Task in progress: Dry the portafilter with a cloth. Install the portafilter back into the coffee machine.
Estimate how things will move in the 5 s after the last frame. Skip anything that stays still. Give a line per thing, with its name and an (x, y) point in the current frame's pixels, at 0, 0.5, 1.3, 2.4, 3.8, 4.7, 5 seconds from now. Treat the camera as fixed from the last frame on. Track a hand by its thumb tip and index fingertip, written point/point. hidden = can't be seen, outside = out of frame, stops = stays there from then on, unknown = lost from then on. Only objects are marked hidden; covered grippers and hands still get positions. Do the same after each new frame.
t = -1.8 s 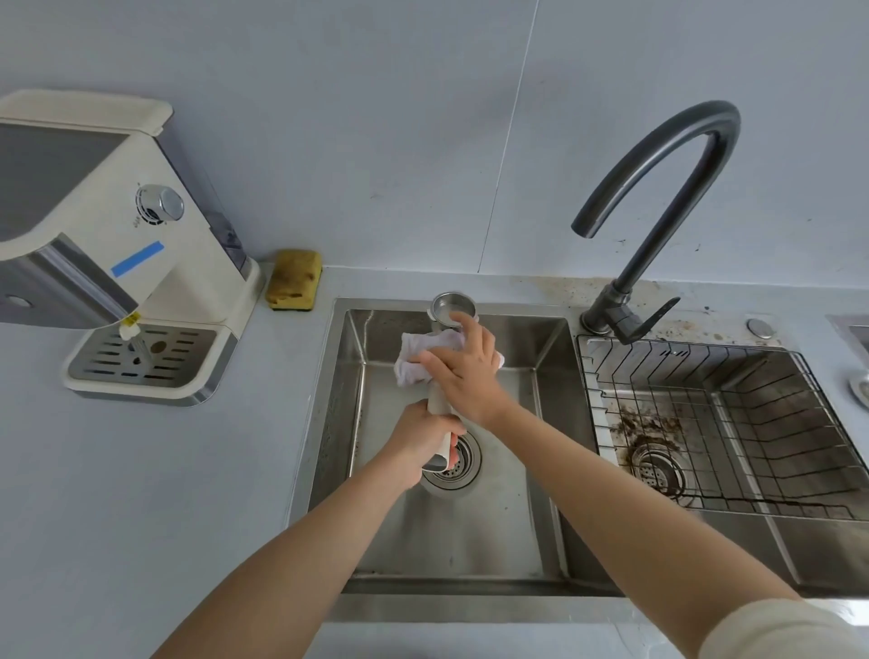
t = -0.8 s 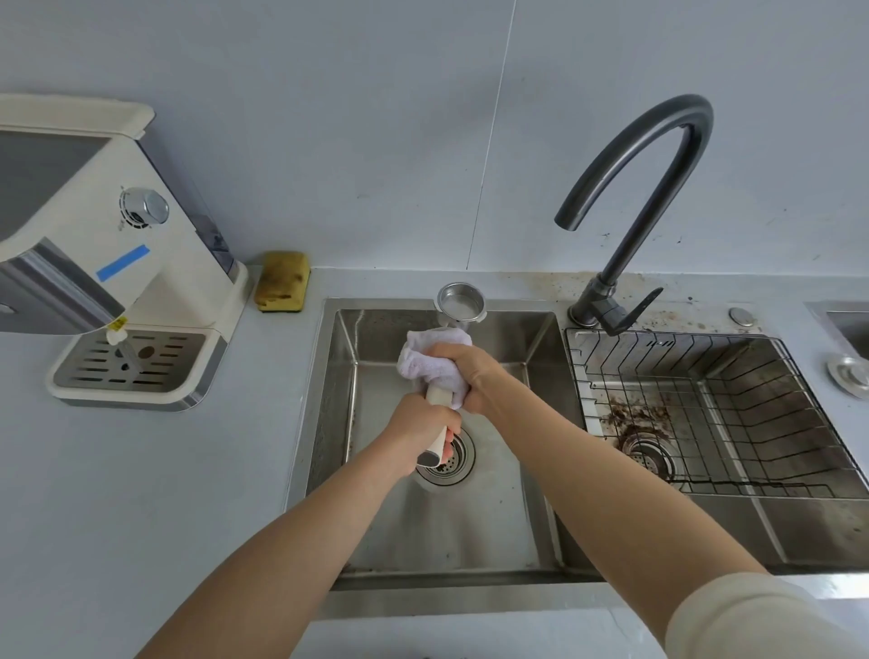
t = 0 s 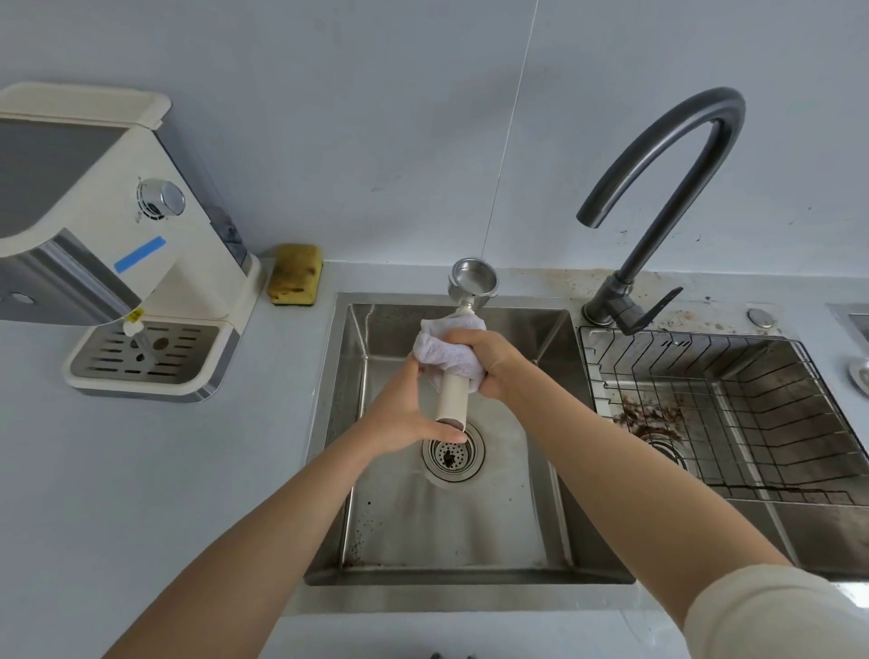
portafilter with cream handle: (460, 351) (464, 331) (438, 344) (385, 366) (392, 384) (412, 419) (362, 448)
pale lilac cloth: (448, 349) (453, 364) (436, 411) (471, 388) (436, 278) stops
left hand: (469, 436)/(437, 345) (475, 417)/(451, 361) (414, 376)/(431, 368) (398, 362)/(399, 367) (400, 386)/(403, 394) (418, 410)/(427, 421) (386, 457)/(384, 460)
right hand: (432, 342)/(433, 348) (427, 361)/(430, 372) (418, 406)/(410, 390) (466, 363)/(453, 378) (434, 304)/(430, 272) (404, 388)/(408, 368) (366, 417)/(369, 387)

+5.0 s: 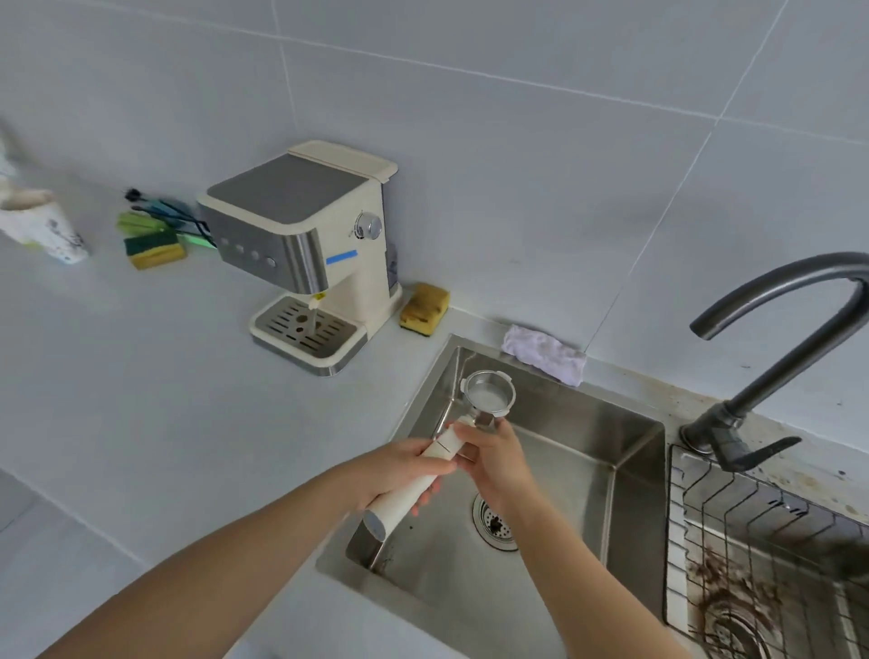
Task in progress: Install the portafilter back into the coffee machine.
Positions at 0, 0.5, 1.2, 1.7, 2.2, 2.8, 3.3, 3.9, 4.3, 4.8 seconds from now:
portafilter with cream handle: (439, 454) (261, 416) (199, 343) (214, 313) (230, 290) (249, 284) (243, 275) (249, 274) (245, 273) (238, 291)
left hand: (457, 466)/(454, 471) (255, 442)/(255, 432) (172, 364)/(175, 353) (189, 326)/(191, 317) (212, 300)/(211, 289) (233, 289)/(248, 288) (236, 286)/(241, 279) (229, 280)/(249, 282) (242, 286)/(235, 275) (225, 309)/(239, 301)
right hand: (450, 430)/(459, 409) (282, 399)/(295, 385) (203, 330)/(218, 322) (250, 240)/(274, 227) (279, 222)/(326, 213) (281, 224)/(332, 219) (278, 223)/(333, 209) stops

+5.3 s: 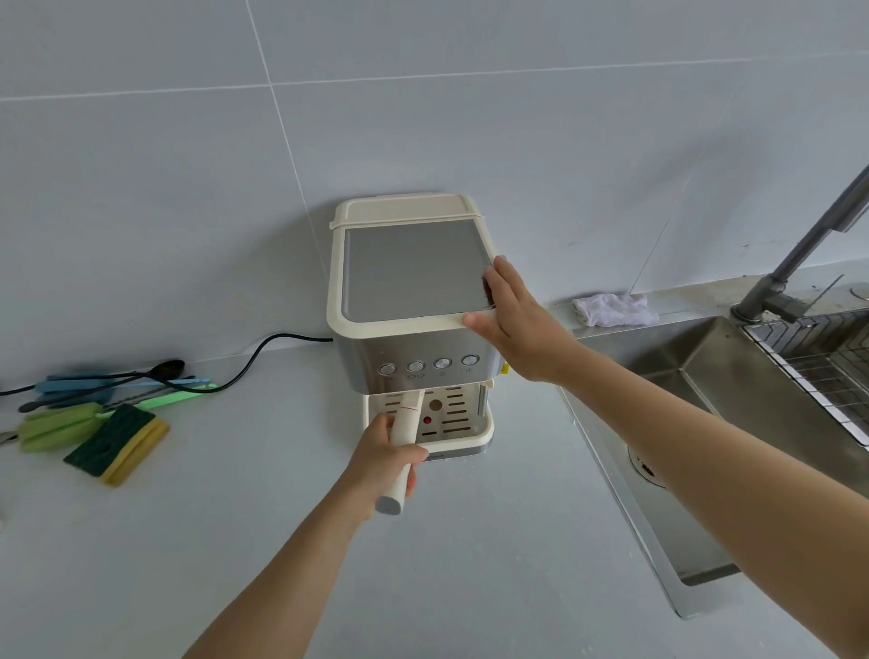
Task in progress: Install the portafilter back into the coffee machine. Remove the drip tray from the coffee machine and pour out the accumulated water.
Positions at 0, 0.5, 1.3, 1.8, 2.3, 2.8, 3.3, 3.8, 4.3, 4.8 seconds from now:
cream drip tray with red float: (430, 424) (430, 424) (430, 424) (432, 423) (435, 426) (435, 438) (489, 530) (570, 592) stops
slotted metal drip grate: (430, 414) (430, 414) (430, 414) (431, 415) (434, 419) (434, 435) (486, 523) (564, 585) stops
left hand: (422, 455)/(412, 432) (429, 453)/(418, 429) (383, 429)/(387, 415) (406, 459)/(373, 418) (408, 459)/(382, 429) (411, 478)/(371, 422) (472, 588)/(424, 504) outside/(481, 558) outside/(496, 560) (580, 637)/(549, 567)
right hand: (461, 312)/(484, 287) (461, 313)/(483, 290) (507, 313)/(509, 280) (471, 448)/(492, 386) (458, 458)/(466, 403) (468, 476)/(486, 391) (528, 571)/(546, 461) (615, 642)/(618, 517) (621, 649)/(619, 522) (595, 638)/(565, 571)

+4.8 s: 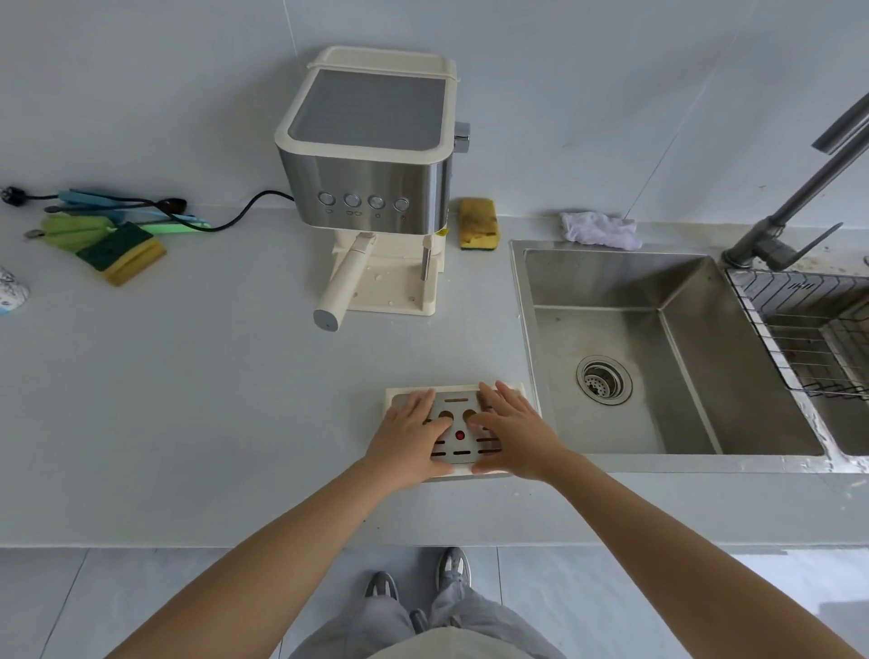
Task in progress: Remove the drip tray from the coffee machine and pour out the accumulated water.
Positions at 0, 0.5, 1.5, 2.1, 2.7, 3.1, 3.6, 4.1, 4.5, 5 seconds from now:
cream drip tray with red float: (458, 432) (458, 432) (458, 432) (458, 432) (453, 430) (460, 426) (470, 422) (594, 377) (700, 345) (727, 322)
slotted metal drip grate: (458, 427) (459, 425) (318, 439) (324, 436) (308, 442) stops
left hand: (454, 459)/(449, 411) (454, 456)/(446, 412) (304, 470)/(300, 430) (325, 462)/(310, 413) (424, 485)/(400, 392) (427, 486)/(398, 394) (439, 479)/(416, 387) (547, 421)/(548, 329) (654, 390)/(640, 304) (689, 359)/(647, 289)
right hand: (467, 463)/(463, 418) (465, 464)/(464, 422) (317, 474)/(321, 427) (322, 455)/(325, 396) (472, 471)/(509, 375) (485, 473)/(517, 380) (504, 471)/(526, 375) (616, 431)/(647, 342) (734, 394)/(730, 319) (766, 365)/(749, 304)

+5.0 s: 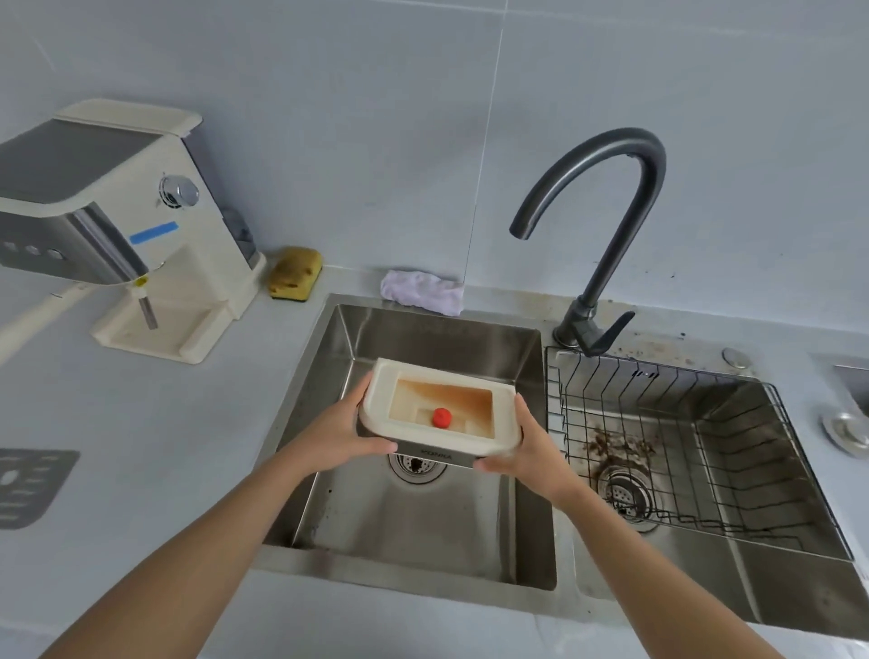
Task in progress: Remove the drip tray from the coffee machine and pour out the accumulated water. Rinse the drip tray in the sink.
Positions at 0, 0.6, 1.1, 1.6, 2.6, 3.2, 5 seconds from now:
cream drip tray with red float: (441, 412) (437, 400) (431, 394) (432, 399) (422, 417) (439, 364) (478, 341)
left hand: (395, 448)/(379, 363) (399, 406)/(385, 342) (408, 362)/(389, 321) (430, 338)/(409, 317) (423, 342)/(386, 333) (381, 331)/(393, 337) (431, 335)/(433, 333)
right hand: (473, 468)/(485, 393) (463, 447)/(467, 396) (460, 432)/(457, 431) (450, 429)/(431, 438) (461, 410)/(435, 449) (455, 411)/(502, 351) (606, 319)/(599, 322)

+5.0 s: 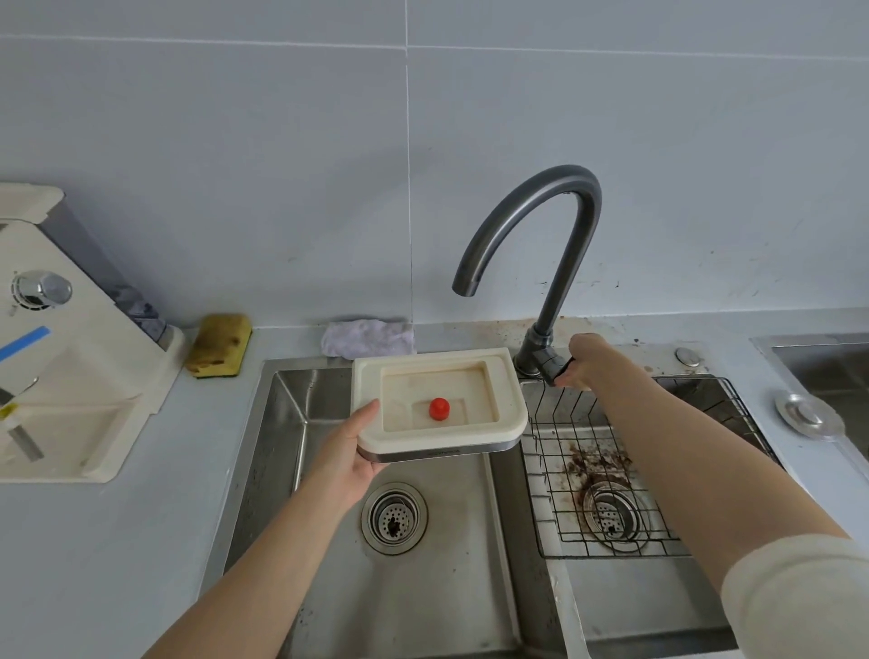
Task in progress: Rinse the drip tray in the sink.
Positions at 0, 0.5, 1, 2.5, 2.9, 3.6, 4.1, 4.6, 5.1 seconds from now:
cream drip tray with red float: (439, 404) (434, 404) (430, 405) (395, 358) (421, 385) (465, 403) (503, 400) (522, 386) (502, 373)
left hand: (385, 406)/(387, 403) (380, 407)/(382, 404) (376, 407)/(378, 404) (314, 350)/(340, 349) (345, 373)/(368, 377) (391, 388)/(410, 395) (431, 377)/(446, 387) (457, 368)/(467, 373) (435, 355)/(447, 354)
right hand: (565, 347)/(558, 351) (569, 358)/(564, 352) (568, 352)/(562, 352) (471, 329)/(453, 327) (496, 359)/(480, 357) (545, 386)/(526, 384) (585, 387)/(567, 386) (608, 380)/(589, 375) (583, 365)/(568, 354)

